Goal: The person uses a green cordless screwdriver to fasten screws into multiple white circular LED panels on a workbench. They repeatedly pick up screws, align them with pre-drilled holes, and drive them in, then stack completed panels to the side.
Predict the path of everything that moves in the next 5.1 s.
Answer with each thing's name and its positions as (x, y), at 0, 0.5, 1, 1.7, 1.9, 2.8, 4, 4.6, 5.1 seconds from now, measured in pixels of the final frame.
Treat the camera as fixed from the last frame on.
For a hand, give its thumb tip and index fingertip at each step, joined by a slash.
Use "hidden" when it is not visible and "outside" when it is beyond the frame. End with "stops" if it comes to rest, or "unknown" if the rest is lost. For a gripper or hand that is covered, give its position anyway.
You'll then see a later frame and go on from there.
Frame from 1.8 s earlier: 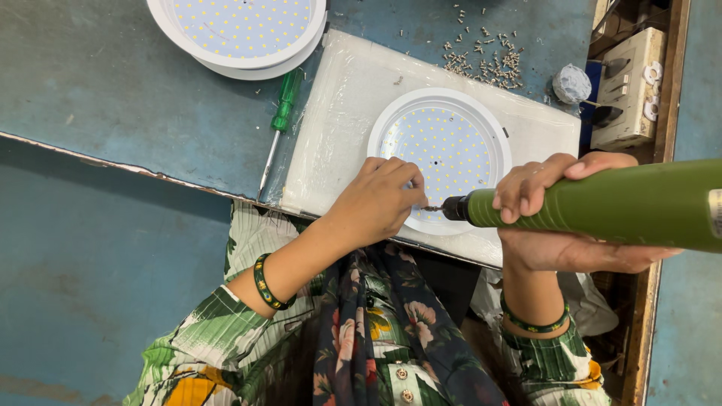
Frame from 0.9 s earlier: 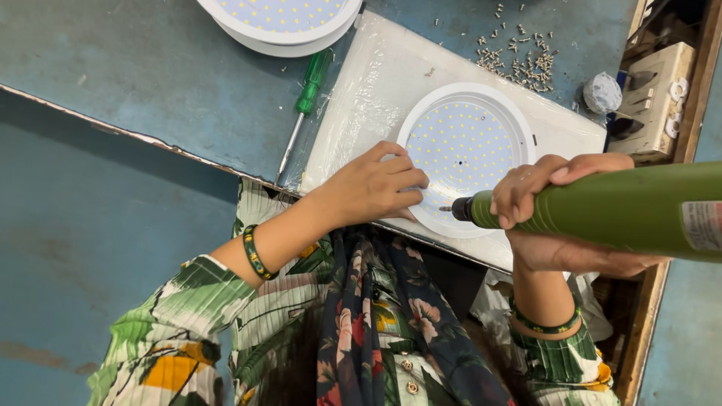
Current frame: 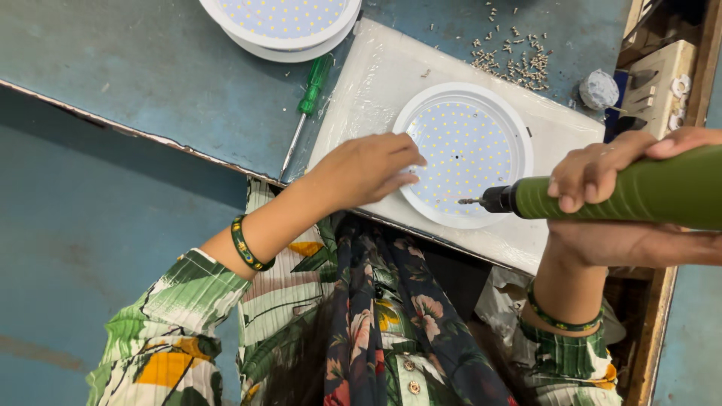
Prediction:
green electric screwdriver: (609, 196) (641, 214) (640, 207) (614, 191) (612, 192) (590, 137) (526, 91) (510, 86) (523, 94)
white round LED panel: (461, 155) (461, 155) (461, 155) (461, 155) (461, 155) (458, 164) (457, 168) stops
small metal screw: hidden hidden (446, 143) (445, 191) (444, 192) (426, 159) (400, 141) stops
left hand: (412, 185)/(417, 170) (419, 168)/(417, 164) (437, 151)/(437, 147) (438, 197)/(450, 166) (438, 197)/(451, 168) (407, 123)/(401, 114) (408, 115)/(410, 116) stops
right hand: outside/(646, 158) outside/(661, 188) outside/(661, 181) outside/(660, 154) outside/(660, 149) (672, 196)/(589, 109) (597, 148)/(510, 72) (595, 127)/(504, 65) (570, 148)/(497, 74)

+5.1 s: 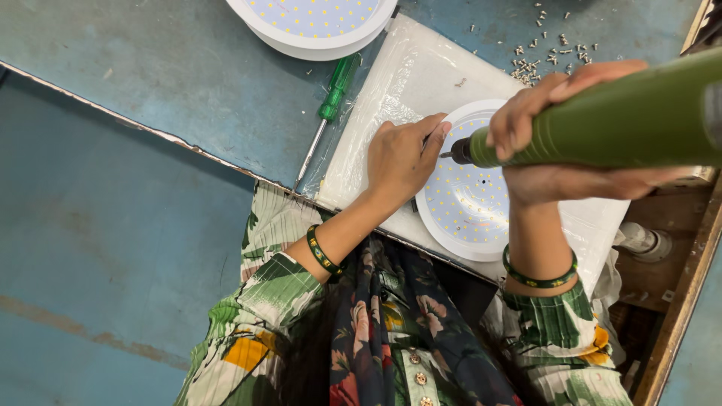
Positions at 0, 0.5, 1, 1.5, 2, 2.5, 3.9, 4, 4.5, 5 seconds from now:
green electric screwdriver: (592, 126) (653, 124) (699, 102) (685, 101) (662, 102) (649, 113) (669, 224) (664, 228) (642, 274) (650, 247)
left hand: (447, 125)/(446, 123) (452, 135)/(447, 123) (447, 144)/(448, 123) (447, 142)/(448, 121) (446, 144)/(454, 119) (450, 146)/(456, 121) (445, 152)/(450, 125) stops
right hand: (644, 200)/(560, 96) outside/(639, 107) outside outside outside/(712, 58) outside/(694, 76) outside outside outside/(711, 236) outside/(721, 227)

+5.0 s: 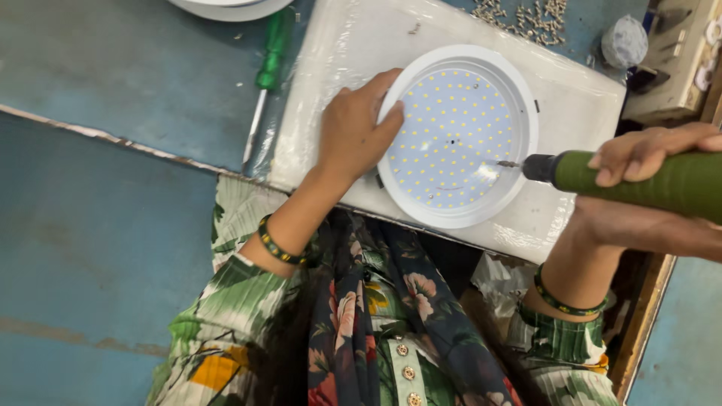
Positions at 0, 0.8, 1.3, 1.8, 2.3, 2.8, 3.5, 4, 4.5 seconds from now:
green electric screwdriver: (626, 180) (578, 246) (564, 230) (552, 244) (603, 219) outside outside stops
white round LED panel: (457, 138) (455, 134) (453, 132) (453, 133) (456, 136) (455, 144) outside outside outside
left hand: (402, 106)/(406, 72) (399, 103)/(406, 75) (400, 102)/(404, 72) (398, 105)/(402, 70) (403, 103)/(410, 70) (406, 100)/(394, 80) outside outside outside
right hand: outside/(692, 150) (686, 344)/(621, 199) (654, 315)/(611, 191) (657, 346)/(594, 217) outside/(643, 184) (718, 243)/outside (487, 169)/(491, 152) (487, 163)/(485, 153) (498, 152)/(495, 141)

